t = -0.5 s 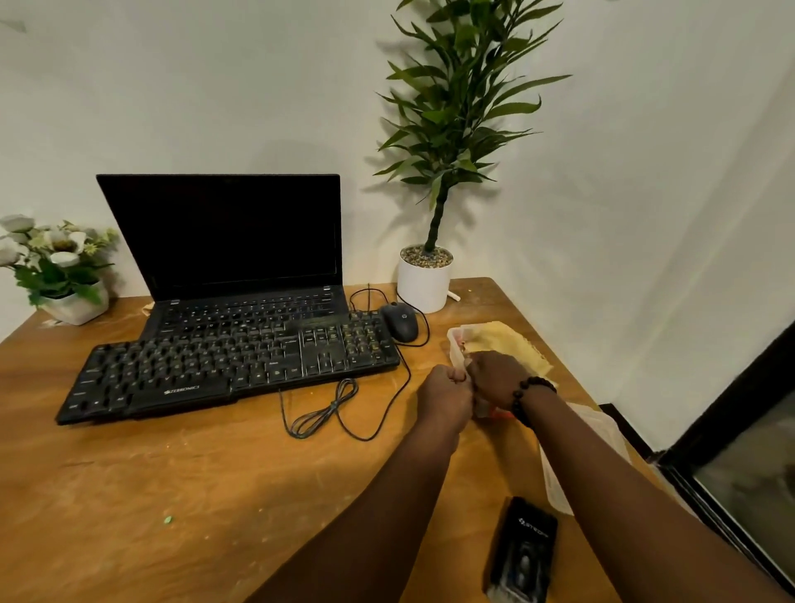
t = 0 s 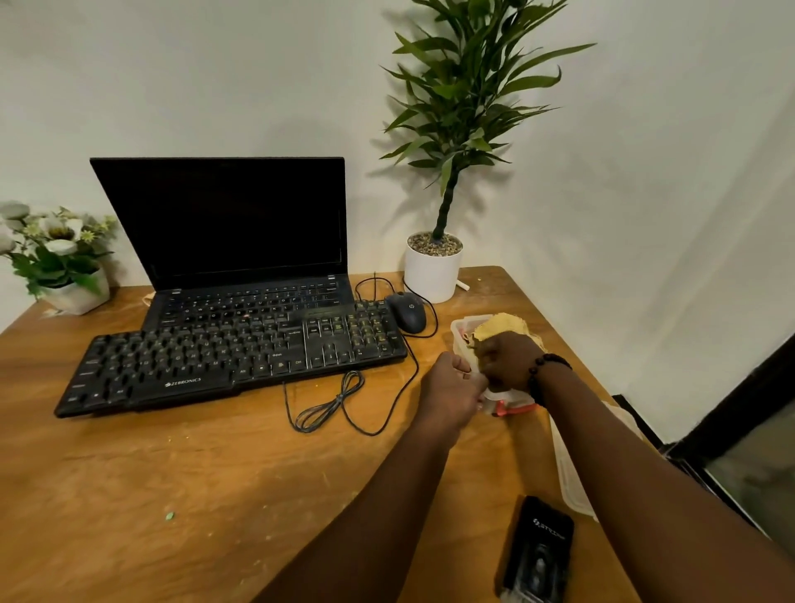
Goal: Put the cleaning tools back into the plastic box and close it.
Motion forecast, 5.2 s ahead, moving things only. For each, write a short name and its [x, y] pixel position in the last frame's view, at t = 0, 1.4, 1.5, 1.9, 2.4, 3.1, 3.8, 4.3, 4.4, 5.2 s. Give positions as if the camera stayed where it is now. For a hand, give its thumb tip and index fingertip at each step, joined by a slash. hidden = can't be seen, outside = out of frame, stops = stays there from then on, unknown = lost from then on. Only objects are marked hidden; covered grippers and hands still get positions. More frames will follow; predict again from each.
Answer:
yellow cleaning cloth: [502, 329] [487, 421] [487, 421] [487, 421] [487, 421] [487, 421] [487, 421] hidden hidden hidden
black cleaning kit case: [538, 551] [530, 530] [532, 530] [524, 408] [481, 361] [491, 373] stops
translucent plastic box lid: [590, 458] [590, 458] [590, 458] [590, 458] [590, 458] [606, 456] [591, 412] [500, 358] [497, 351] [498, 365]
left hand: [479, 379]/[472, 369] [485, 522]/[497, 529] [482, 520]/[493, 527] [453, 435]/[465, 404] [465, 416]/[476, 375] [494, 465]/[494, 445] [518, 426]/[531, 431] [473, 371]/[460, 357] [476, 362]/[460, 352] [476, 374]/[457, 360]
right hand: [486, 377]/[478, 360] [494, 559]/[562, 534] [499, 564]/[564, 538] [502, 437]/[546, 403] [478, 374]/[502, 349] [552, 469]/[591, 454] [653, 423]/[637, 412] [548, 362]/[546, 357] [542, 351]/[539, 349] [549, 365]/[543, 398]

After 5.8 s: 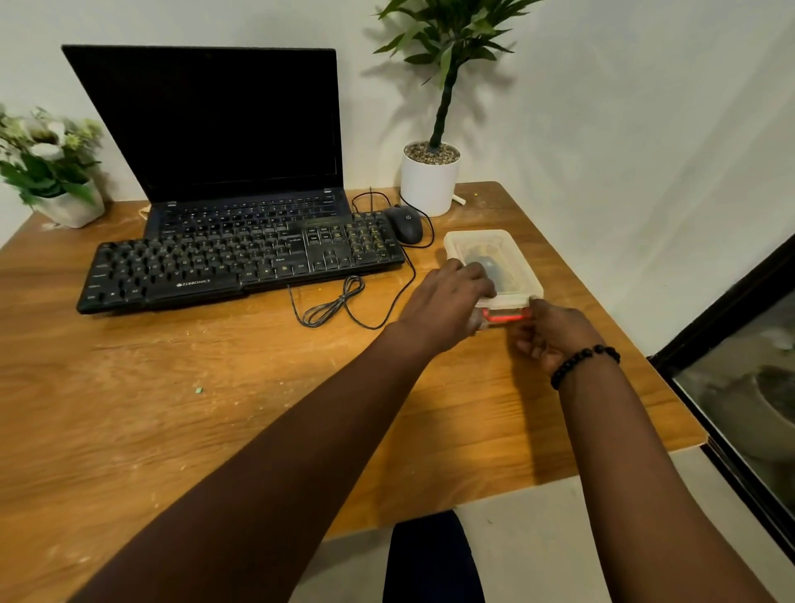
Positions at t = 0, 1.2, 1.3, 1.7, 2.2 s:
left hand: [486, 320]/[494, 288] [495, 302]/[491, 295] stops
right hand: [528, 301]/[517, 309] [478, 213]/[503, 228] [476, 217]/[499, 231] [473, 225]/[473, 230] [477, 216]/[478, 215]

